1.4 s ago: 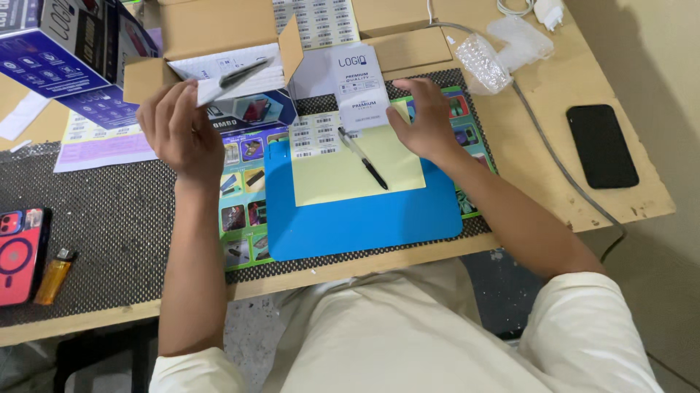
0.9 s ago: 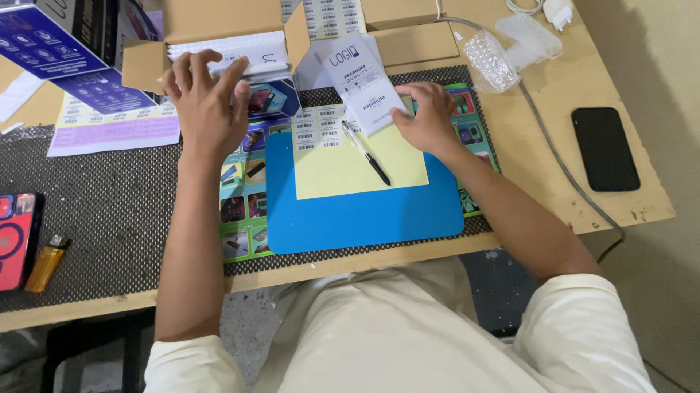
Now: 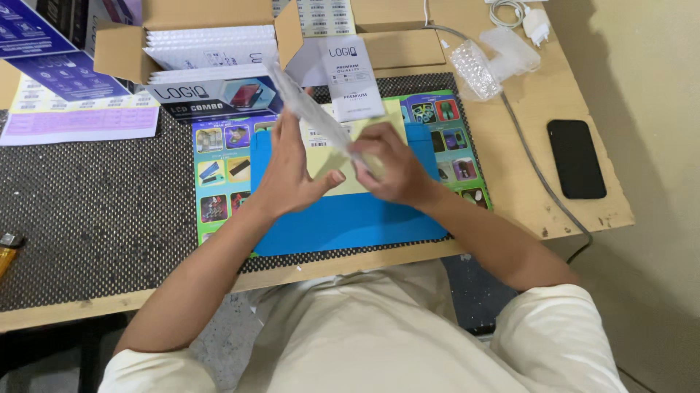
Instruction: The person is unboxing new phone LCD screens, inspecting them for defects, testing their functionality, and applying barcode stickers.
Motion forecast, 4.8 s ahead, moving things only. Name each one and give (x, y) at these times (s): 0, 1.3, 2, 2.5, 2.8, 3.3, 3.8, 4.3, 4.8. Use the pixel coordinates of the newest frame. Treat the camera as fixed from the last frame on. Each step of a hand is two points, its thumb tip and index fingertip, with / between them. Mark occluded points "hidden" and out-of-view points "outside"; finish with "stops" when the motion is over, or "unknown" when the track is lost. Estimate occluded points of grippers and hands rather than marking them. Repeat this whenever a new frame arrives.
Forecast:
white LOGIQ padded sleeve: (315, 118) (320, 140) (296, 136) stops
phone LCD screen with orange flex cable: hidden (379, 126) (375, 150) (360, 100) (364, 100) (362, 107) (349, 105) (375, 88) (421, 66)
left hand: (347, 177)/(299, 88) (323, 157)/(339, 117) (345, 170)/(348, 171) (344, 162)/(343, 152) (348, 169)/(359, 163) (344, 162)/(364, 173) (354, 169)/(357, 167) (341, 162)/(357, 158) (356, 183)/(362, 184)
right hand: (356, 159)/(348, 143) (372, 139)/(373, 139) (413, 107)/(403, 132) (365, 159)/(362, 156) (377, 154)/(369, 142) (378, 146)/(365, 139) (365, 153)/(353, 143) (381, 135)/(374, 125) (424, 98)/(420, 91)

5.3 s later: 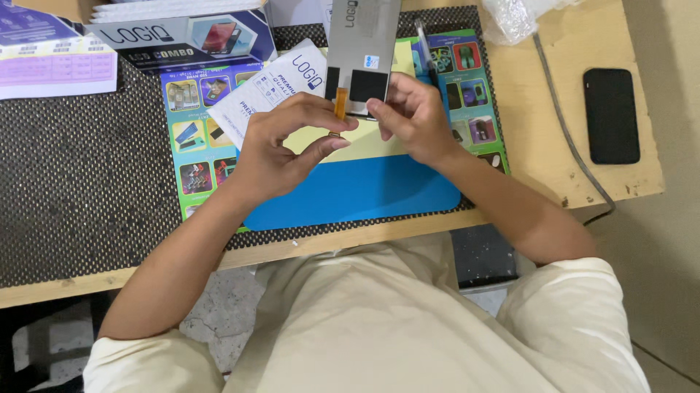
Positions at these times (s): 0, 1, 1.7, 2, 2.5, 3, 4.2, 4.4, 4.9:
phone LCD screen with orange flex cable: (362, 46) (325, 102) (320, 41) (364, 61) (307, 24) (338, 39) (348, 116) (349, 108) (357, 88)
clear protective film with LOGIQ print: hidden hidden (320, 41) (364, 61) (340, 79) (359, 106) (354, 88) (352, 93) (363, 88)
left hand: (346, 142)/(347, 129) (337, 129)/(336, 126) (260, 62)/(252, 72) (341, 122)/(332, 70) (301, 88)/(264, 33) (302, 121)/(291, 45) (289, 88)/(312, 96) (287, 83)/(309, 85) (297, 81)/(281, 119)
right hand: (369, 104)/(364, 88) (375, 118)/(352, 143) (394, 70)/(397, 56) (434, 35)/(436, 39) (414, 97)/(412, 97) (455, 71)/(447, 74) (439, 60)/(440, 71) (436, 75)/(434, 81) (447, 62)/(441, 70)

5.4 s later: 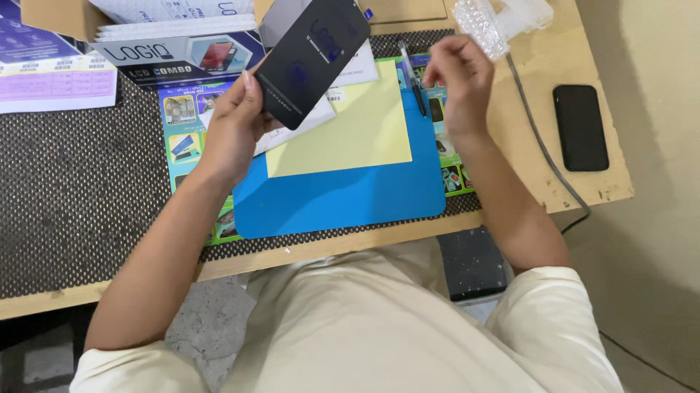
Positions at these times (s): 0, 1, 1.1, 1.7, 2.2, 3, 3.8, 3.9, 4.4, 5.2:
phone LCD screen with orange flex cable: (312, 57) (345, 72) (340, 70) (377, 120) (296, 64) (270, 57) (278, 46) (276, 44) (322, 75) (321, 115)
clear protective film with LOGIQ print: (312, 57) (345, 72) (340, 70) (377, 123) hidden hidden hidden hidden hidden hidden
small white barcode sticker: hidden hidden hidden hidden hidden (333, 95) (331, 95) (331, 93) (338, 95) (329, 124)
left hand: (249, 76)/(277, 56) (285, 98)/(308, 77) (273, 92)/(301, 75) (318, 127)/(360, 120) (314, 131)/(294, 73) (294, 110)/(264, 57) (304, 116)/(283, 66) (304, 113)/(283, 63) (332, 131)/(324, 90) (317, 106)/(332, 105)
right hand: (430, 52)/(433, 61) (421, 51)/(408, 20) (414, 63)/(424, 10) (416, 95)/(424, 77) (381, 83)/(373, 82) (339, 105)/(343, 97) (339, 99)/(340, 97) (340, 97)/(344, 95) (347, 93)/(357, 93) (329, 108)/(332, 104)

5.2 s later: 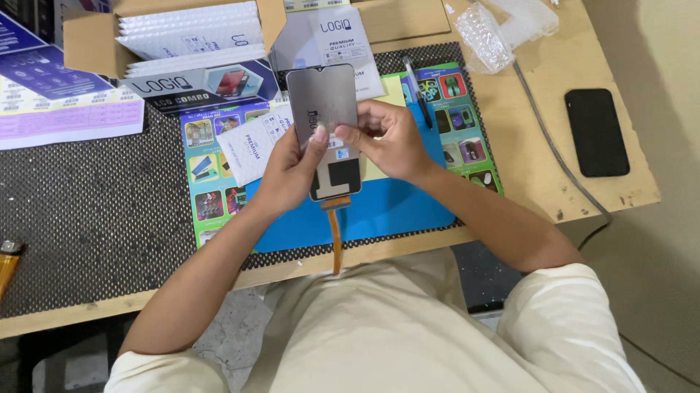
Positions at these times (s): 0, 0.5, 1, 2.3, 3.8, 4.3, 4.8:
white LOGIQ padded sleeve: (262, 142) (262, 142) (262, 142) (262, 142) (262, 142) (262, 142) (292, 126)
phone LCD screen with orange flex cable: (326, 132) (329, 150) (331, 160) (328, 165) (328, 161) (351, 156) (402, 55)
black and clear pen: (418, 93) (418, 93) (403, 84) (358, 132) (353, 97) (384, 121) (384, 121)
small white barcode sticker: (334, 140) (333, 156) (326, 160) (328, 162) (323, 163) (348, 164) (400, 51)
left hand: (322, 123)/(337, 122) (308, 125)/(295, 120) (321, 167)/(310, 124) (326, 167)/(309, 129) (321, 174)/(302, 126) (342, 154)/(320, 101) (328, 153)/(290, 86)
right hand: (333, 125)/(336, 121) (367, 102)/(388, 107) (404, 104)/(405, 97) (331, 138)/(345, 147) (356, 113)/(370, 113) (343, 148)/(329, 85) (421, 47)/(458, 14)

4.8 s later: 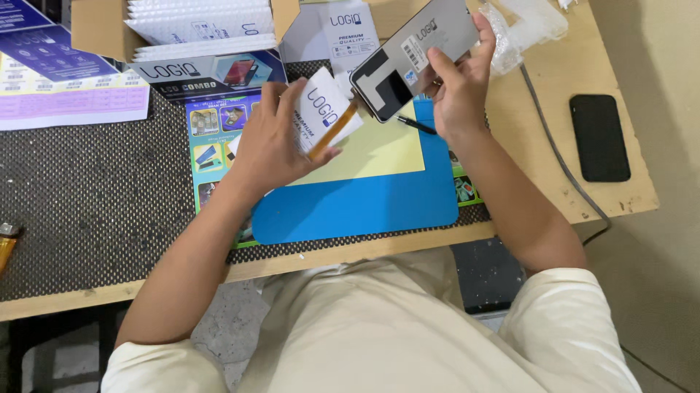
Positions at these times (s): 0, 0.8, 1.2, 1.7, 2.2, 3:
white LOGIQ padded sleeve: (304, 122) (316, 117) (184, 40) (213, 33) (231, 49) (231, 49)
left hand: (338, 151)/(304, 82) (338, 150)/(311, 85) (175, 55)/(147, 40) (211, 35)/(215, 20) (212, 49)/(204, 18) (220, 58)/(219, 36)
right hand: (435, 49)/(473, 18) (352, 123)/(352, 105) (361, 115)/(355, 94) (355, 127)/(345, 126) (352, 128)/(341, 131) (355, 127)/(345, 135)

